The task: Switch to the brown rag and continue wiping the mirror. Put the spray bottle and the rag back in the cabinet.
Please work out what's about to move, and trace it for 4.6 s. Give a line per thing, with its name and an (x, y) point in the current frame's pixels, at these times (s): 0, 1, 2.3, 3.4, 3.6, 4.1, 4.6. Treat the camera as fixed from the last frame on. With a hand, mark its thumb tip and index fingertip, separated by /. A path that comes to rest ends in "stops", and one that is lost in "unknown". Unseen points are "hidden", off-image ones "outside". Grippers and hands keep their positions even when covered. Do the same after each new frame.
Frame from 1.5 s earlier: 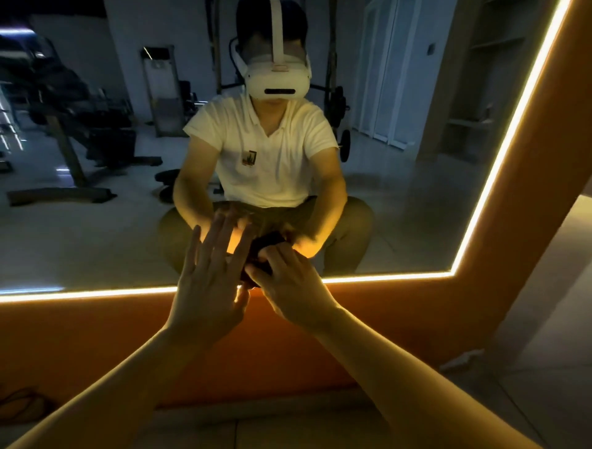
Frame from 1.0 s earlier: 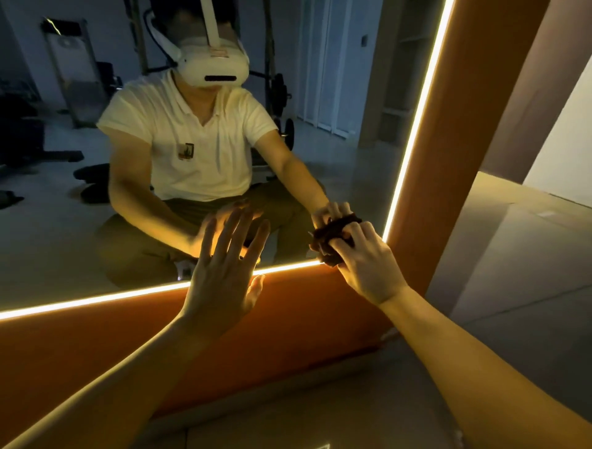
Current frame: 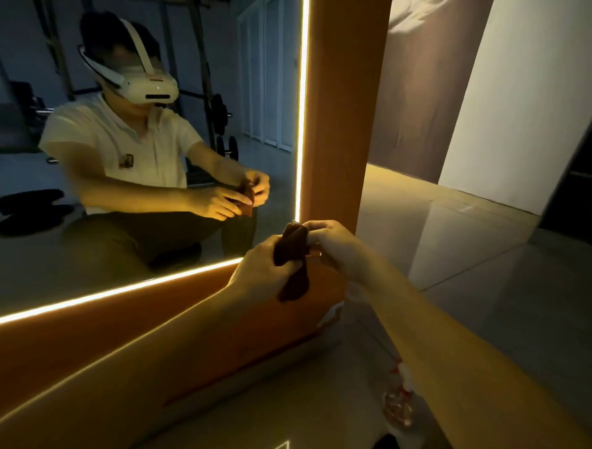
brown rag: (292, 261) (466, 394) hidden hidden hidden hidden hidden
clear spray bottle with red and white trigger: (399, 402) (410, 392) outside hidden hidden hidden hidden
black rag with loop: (387, 443) (387, 443) outside hidden hidden hidden hidden
left hand: (300, 261)/(293, 242) (424, 414)/(418, 403) outside unknown
right hand: (303, 242)/(291, 238) (432, 350)/(445, 360) outside unknown

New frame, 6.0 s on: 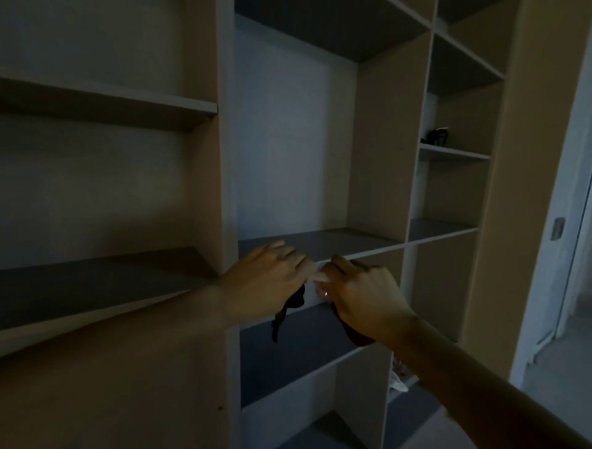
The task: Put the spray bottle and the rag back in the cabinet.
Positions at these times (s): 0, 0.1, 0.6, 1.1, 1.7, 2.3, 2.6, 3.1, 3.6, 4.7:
brown rag: (356, 331) (344, 325) (333, 312) (411, 299) (454, 257) (444, 222) (433, 220) (442, 218) (427, 220) (376, 210)
clear spray bottle with red and white trigger: (324, 287) (314, 279) (307, 270) (390, 264) (440, 232) (433, 213) (428, 215) (434, 206) stops
black rag with loop: (290, 304) (285, 296) (286, 285) (349, 285) (405, 247) (388, 227) (383, 229) (394, 216) (395, 221) (375, 235)
left hand: (281, 277)/(291, 281) (278, 266)/(284, 275) (290, 254)/(286, 264) (347, 257)/(350, 259) (415, 224)/(406, 224) (406, 210)/(392, 216) (393, 219)/(390, 216) (397, 207)/(399, 203) (387, 212)/(392, 212) (363, 210)/(360, 207)
right hand: (331, 288)/(330, 274) (322, 281)/(322, 268) (318, 274)/(322, 267) (378, 268)/(381, 258) (434, 234)/(435, 234) (434, 194)/(437, 203) (423, 194)/(427, 204) (421, 192)/(422, 204) (401, 204)/(402, 204) (368, 203)/(363, 200)

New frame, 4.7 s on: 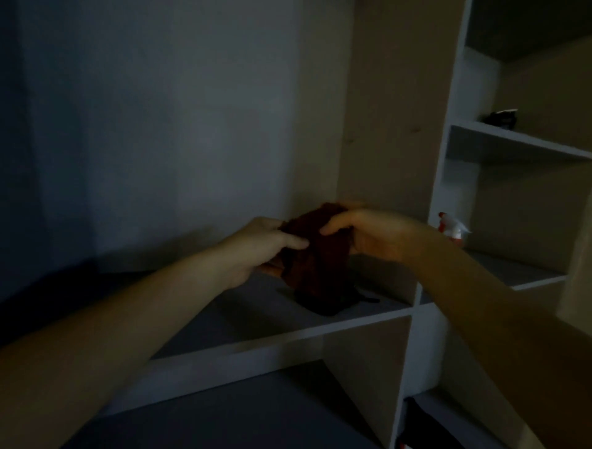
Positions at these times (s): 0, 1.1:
brown rag: (317, 252) (238, 320)
left hand: (307, 244)/(306, 239) (393, 340)/(391, 354)
right hand: (317, 231)/(311, 224) (469, 361)/(456, 356)

